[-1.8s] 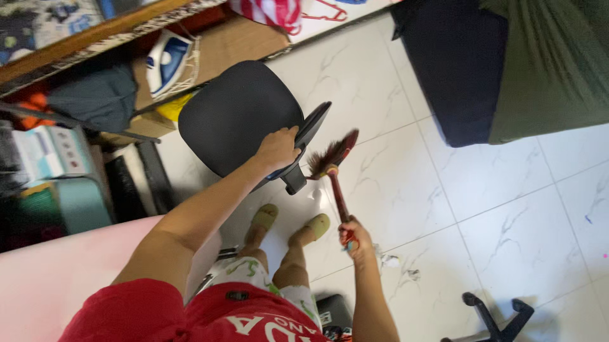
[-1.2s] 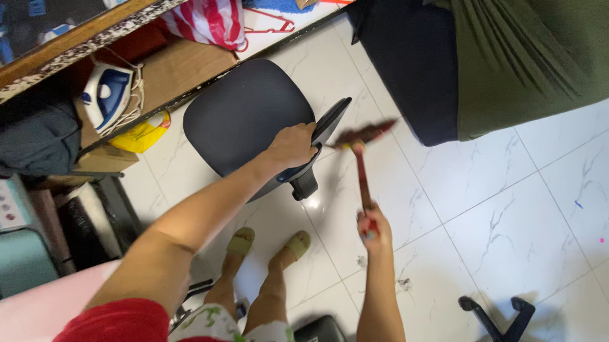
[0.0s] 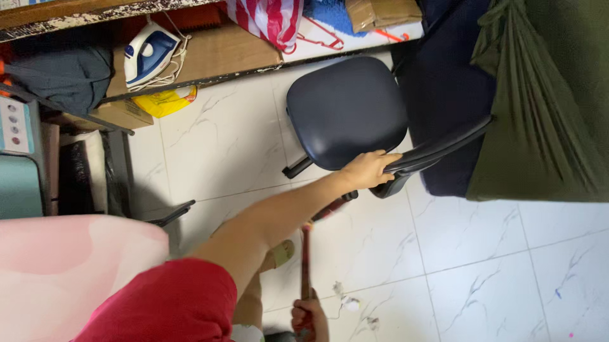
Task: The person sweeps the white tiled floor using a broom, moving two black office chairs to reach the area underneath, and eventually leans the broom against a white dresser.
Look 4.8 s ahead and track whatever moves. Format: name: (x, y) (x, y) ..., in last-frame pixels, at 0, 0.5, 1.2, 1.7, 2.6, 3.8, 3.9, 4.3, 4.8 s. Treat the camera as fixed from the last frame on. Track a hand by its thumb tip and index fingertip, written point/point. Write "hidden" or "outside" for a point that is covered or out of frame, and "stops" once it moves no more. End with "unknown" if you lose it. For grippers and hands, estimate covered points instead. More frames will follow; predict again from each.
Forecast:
red-handled broom: (306, 237) (294, 179) (115, 163) (161, 167) (123, 159) (231, 185) (240, 210) (243, 158) (277, 249)
black office chair: (362, 123) (390, 107) (365, 117) stops
left hand: (391, 179)/(400, 156) (436, 154)/(450, 121) (171, 228)/(169, 224) (173, 226)/(179, 224) (183, 193)/(185, 197) (224, 250)/(225, 256) (215, 274)/(218, 278) (191, 246)/(198, 242) (184, 273)/(190, 265)
right hand: (302, 300)/(309, 285) (295, 265)/(295, 252) (156, 202)/(154, 191) (199, 218)/(200, 206) (167, 196)/(164, 199) (232, 252)/(226, 249) (228, 270)/(227, 268) (237, 210)/(241, 204) (255, 302)/(262, 294)

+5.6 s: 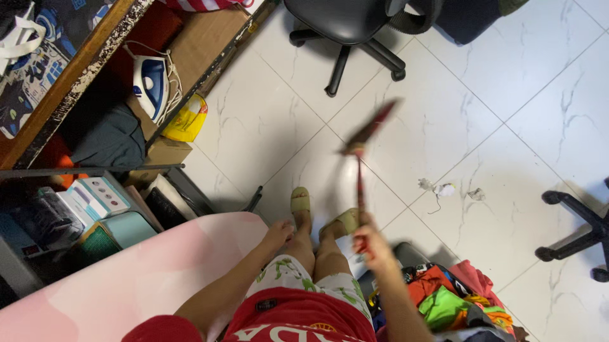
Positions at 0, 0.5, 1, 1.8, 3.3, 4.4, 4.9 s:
red-handled broom: (360, 161) (361, 186) (319, 184) (421, 140) (344, 264) (308, 288) (313, 260)
left hand: (293, 226)/(293, 220) (306, 225)/(305, 216) (338, 231)/(331, 222) (375, 171)/(373, 166) (339, 157)/(345, 158) (309, 212)/(311, 208) (360, 176)/(359, 175)
right hand: (358, 231)/(359, 224) (384, 226)/(381, 231) (341, 240)/(343, 225) (401, 193)/(405, 181) (311, 231)/(313, 238) (287, 244)/(281, 242) (294, 204)/(290, 216)

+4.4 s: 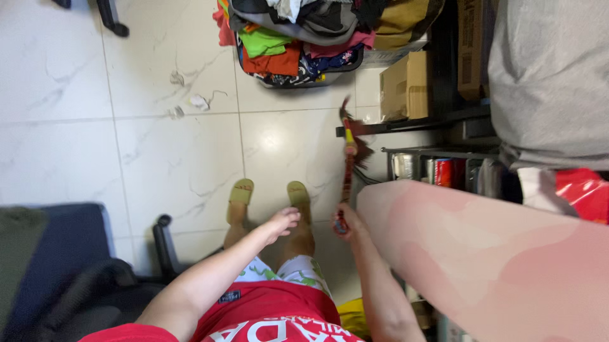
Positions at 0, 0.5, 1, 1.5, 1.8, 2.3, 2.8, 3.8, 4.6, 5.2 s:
red-handled broom: (350, 157) (323, 184) (307, 207) (263, 193) (280, 184) (377, 160) (371, 144) (332, 151) (327, 122) (329, 128)
left hand: (298, 215)/(297, 210) (235, 212)/(239, 208) (221, 224)/(226, 219) (233, 224)/(237, 224) (269, 246)/(264, 215) (275, 201)/(278, 193) (267, 182)/(267, 179) (257, 184)/(258, 183) (239, 204)/(241, 200) (228, 209)/(231, 205)
right hand: (336, 205)/(339, 213) (297, 247)/(312, 233) (284, 293)/(305, 275) (251, 250)/(259, 239) (231, 283)/(244, 265) (303, 193)/(332, 192) (300, 167)/(325, 171) (263, 184)/(290, 183) (312, 183)/(321, 169) (315, 189)/(327, 162)

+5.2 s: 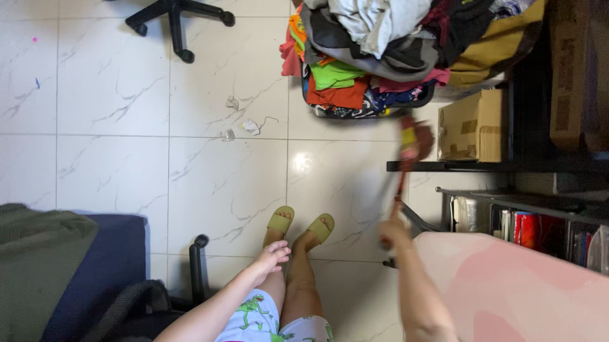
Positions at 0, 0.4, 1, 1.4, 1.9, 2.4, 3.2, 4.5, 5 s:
red-handled broom: (404, 171) (284, 163) (235, 130) (234, 146) (230, 115) (212, 97) (218, 42) (180, 138) (237, 271)
left hand: (286, 250)/(287, 244) (281, 246)/(282, 239) (237, 236)/(241, 232) (221, 225)/(227, 222) (201, 226)/(209, 223) (200, 222)/(210, 220) (194, 231)/(204, 229) (254, 178)/(273, 171) (271, 244)/(277, 242)
right hand: (383, 237)/(398, 208) (315, 241)/(318, 212) (284, 216)/(285, 180) (245, 204)/(252, 181) (242, 179)/(249, 155) (247, 179)/(255, 142) (240, 119)/(247, 90) (250, 164)/(261, 185) (266, 227)/(269, 231)

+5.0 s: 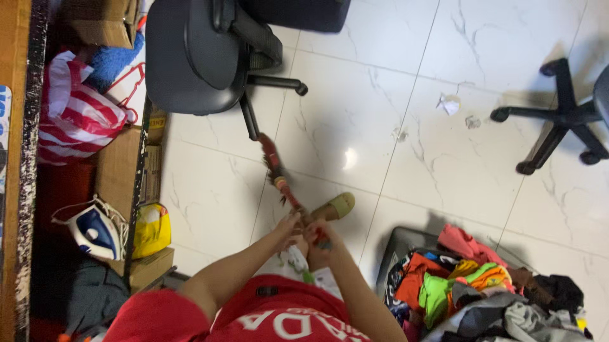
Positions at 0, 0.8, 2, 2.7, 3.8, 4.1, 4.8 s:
red-handled broom: (283, 186) (296, 175) (509, 76) (589, 159) outside outside outside
black office chair: (585, 112) (585, 112) (585, 112) (585, 112) (585, 112) (585, 112) outside
left hand: (299, 216)/(298, 216) (279, 235)/(280, 230) (419, 181)/(411, 177) (449, 164)/(438, 159) (578, 158)/(566, 150) outside outside
right hand: (318, 225)/(314, 226) (317, 241)/(312, 238) (531, 123)/(523, 121) (586, 238)/(573, 228) outside outside outside

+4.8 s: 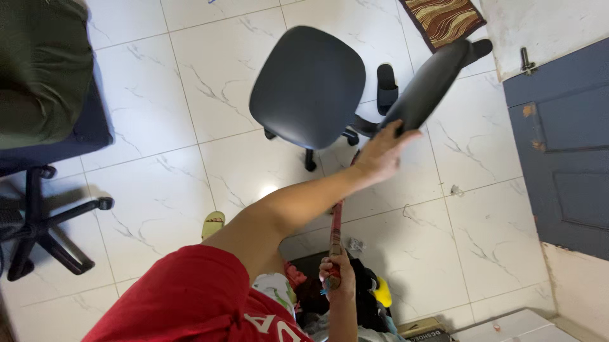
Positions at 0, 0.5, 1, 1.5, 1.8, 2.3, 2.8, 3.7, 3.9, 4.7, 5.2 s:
red-handled broom: (337, 214) (346, 206) (324, 175) (243, 173) (187, 205) (65, 238) (53, 292) outside outside outside outside
black office chair: (328, 95) (307, 70) (275, 76) (216, 134) (159, 177) (74, 257) (60, 304) outside outside outside outside
left hand: (395, 150)/(422, 128) (327, 114)/(338, 86) (212, 145)/(222, 130) (126, 245)/(139, 228) (95, 321)/(99, 302) outside/(76, 339) outside outside outside outside outside
right hand: (335, 258)/(341, 246) (344, 257)/(346, 246) (346, 201)/(336, 202) (242, 204)/(250, 209) (181, 250)/(187, 251) (80, 284)/(94, 276) (87, 316)/(97, 310) outside outside outside outside

